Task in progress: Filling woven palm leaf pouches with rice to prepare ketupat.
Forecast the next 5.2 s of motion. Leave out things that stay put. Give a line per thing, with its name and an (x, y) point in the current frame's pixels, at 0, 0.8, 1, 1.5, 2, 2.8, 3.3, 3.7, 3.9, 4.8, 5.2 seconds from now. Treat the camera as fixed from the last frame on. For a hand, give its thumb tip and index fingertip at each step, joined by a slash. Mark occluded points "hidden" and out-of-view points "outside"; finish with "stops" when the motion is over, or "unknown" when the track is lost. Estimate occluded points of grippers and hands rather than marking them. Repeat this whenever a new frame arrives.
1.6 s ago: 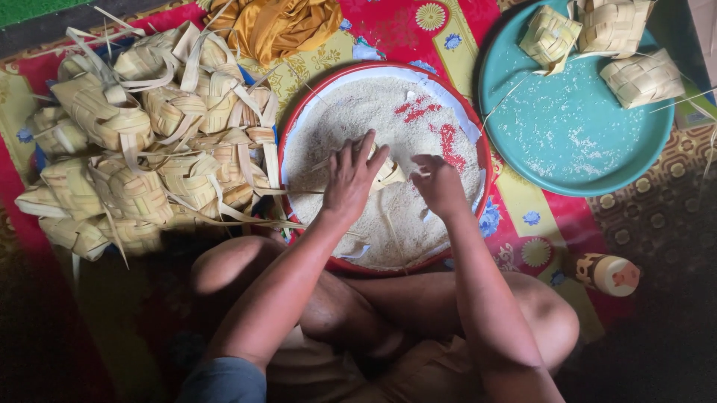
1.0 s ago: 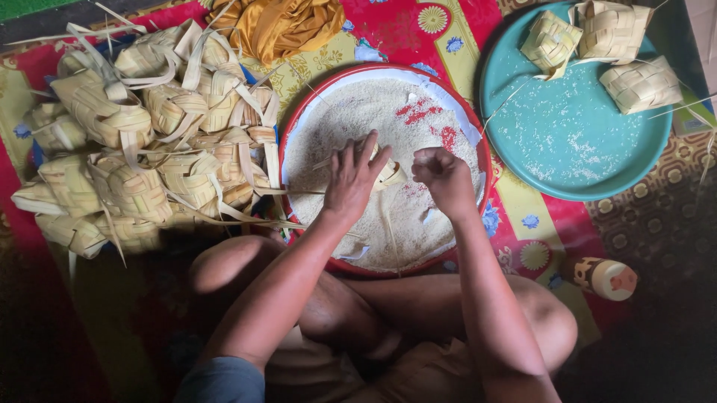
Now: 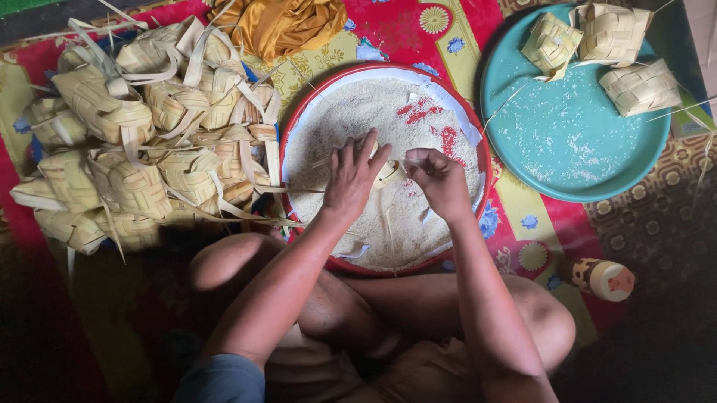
right hand: (406, 170)/(407, 157) (408, 183)/(404, 179) (413, 171)/(412, 156) (383, 194)/(389, 180) (417, 167)/(417, 156) (394, 215)/(394, 202) (419, 168)/(414, 146) (376, 212)/(374, 197) (406, 195)/(400, 188) (400, 196)/(390, 190) (415, 164)/(416, 152)

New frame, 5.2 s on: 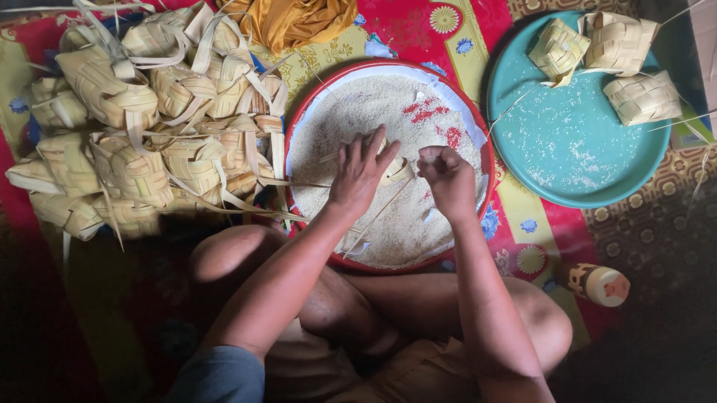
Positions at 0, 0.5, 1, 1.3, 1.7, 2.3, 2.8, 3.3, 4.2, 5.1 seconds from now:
right hand: (419, 164)/(421, 152) (396, 197)/(404, 168) (425, 173)/(420, 165) (421, 167)/(418, 151) (374, 234)/(392, 208) (428, 166)/(425, 143) (372, 219)/(371, 199) (422, 177)/(419, 161) (408, 167)/(406, 162) (414, 201)/(409, 193)

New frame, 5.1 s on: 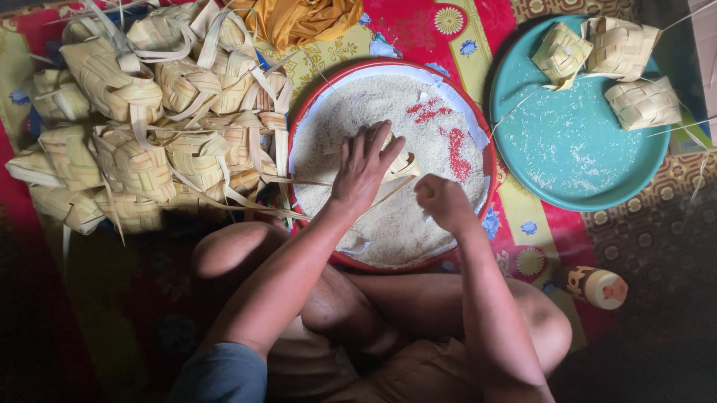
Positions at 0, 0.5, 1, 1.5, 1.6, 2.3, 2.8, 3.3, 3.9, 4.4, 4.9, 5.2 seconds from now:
left hand: (369, 162)/(402, 141) (376, 180)/(402, 145) (402, 190)/(408, 143) (393, 182)/(404, 147) (390, 179)/(401, 147) (384, 173)/(395, 142) (384, 175)/(396, 143) (386, 174)/(396, 142) (384, 178)/(397, 146) (385, 175)/(396, 144) (383, 179)/(398, 147) (383, 172)/(393, 141)
right hand: (417, 201)/(412, 193) (411, 169)/(429, 152) (402, 180)/(411, 156) (399, 182)/(409, 155) (400, 180)/(410, 155) (411, 206)/(407, 199) (433, 176)/(432, 152) (401, 191)/(405, 182) (431, 172)/(426, 147) (395, 206)/(393, 198) (419, 164)/(415, 151) (412, 202)/(426, 186)

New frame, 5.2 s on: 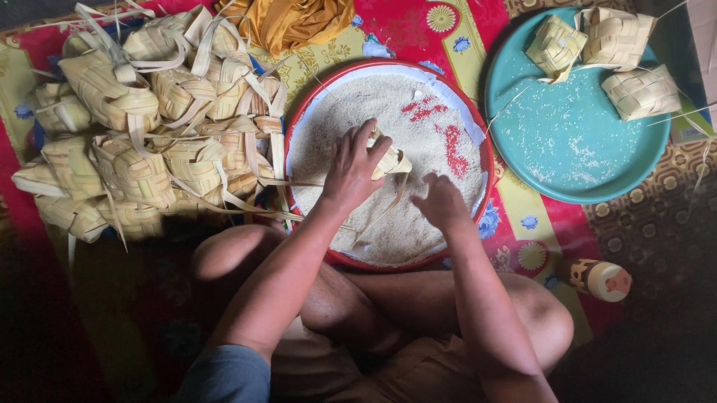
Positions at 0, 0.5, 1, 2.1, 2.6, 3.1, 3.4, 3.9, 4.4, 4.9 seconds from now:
right hand: (411, 201)/(424, 184) (407, 202)/(406, 199) (420, 171)/(417, 156) (410, 165)/(412, 148) (377, 230)/(386, 206) (412, 188)/(407, 178) (418, 175)/(414, 152) (365, 234)/(362, 207) (421, 176)/(417, 169) (416, 174)/(416, 161)

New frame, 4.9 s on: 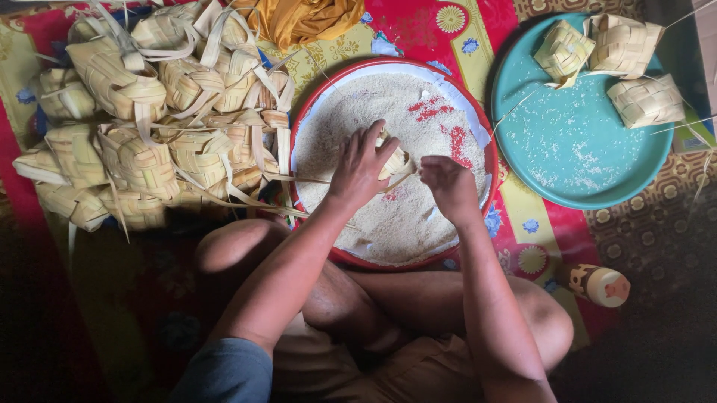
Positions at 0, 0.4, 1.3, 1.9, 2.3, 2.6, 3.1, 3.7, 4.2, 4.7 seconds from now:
left hand: (385, 176)/(394, 142) (385, 173)/(393, 142) (386, 179)/(398, 145) (383, 169)/(389, 135) (388, 175)/(394, 142) (388, 179)/(398, 145) (379, 163)/(381, 129) (385, 173)/(391, 139) (387, 180)/(397, 146) (384, 172)/(391, 139)
right hand: (422, 175)/(421, 162) (373, 238)/(382, 210) (424, 168)/(421, 150) (386, 211)/(383, 204) (425, 181)/(422, 172) (422, 164)/(420, 151) (363, 222)/(366, 198) (420, 179)/(419, 170) (423, 157)/(423, 146) (375, 231)/(388, 205)

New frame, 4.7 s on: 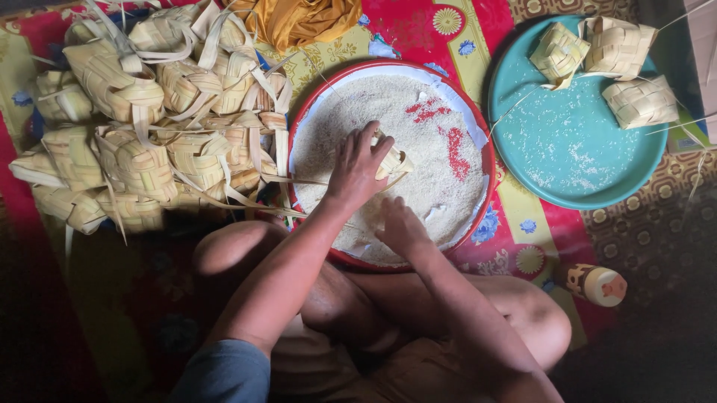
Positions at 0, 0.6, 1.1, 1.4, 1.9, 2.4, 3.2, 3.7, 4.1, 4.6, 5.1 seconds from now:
woven palm leaf pouch: (387, 159) (388, 161) (387, 158) (384, 156) (383, 157) (384, 162) (381, 145) (391, 165) (390, 166) (385, 160) (384, 157)
left hand: (381, 175)/(388, 142) (384, 178)/(391, 145) (382, 174)/(388, 143) (381, 171)/(385, 138) (382, 173)/(386, 141) (382, 179)/(389, 144) (380, 162)/(380, 127) (385, 179)/(393, 147) (384, 181)/(393, 149) (381, 175)/(388, 143) (382, 172)/(385, 141)
right hand: (372, 234)/(385, 208) (411, 165)/(413, 151) (427, 169)/(432, 157) (366, 219)/(372, 185) (402, 204)/(393, 195) (421, 156)/(423, 145) (389, 202)/(378, 183) (423, 159)/(424, 153) (412, 164)/(410, 152) (423, 185)/(422, 179) (379, 219)/(379, 213)

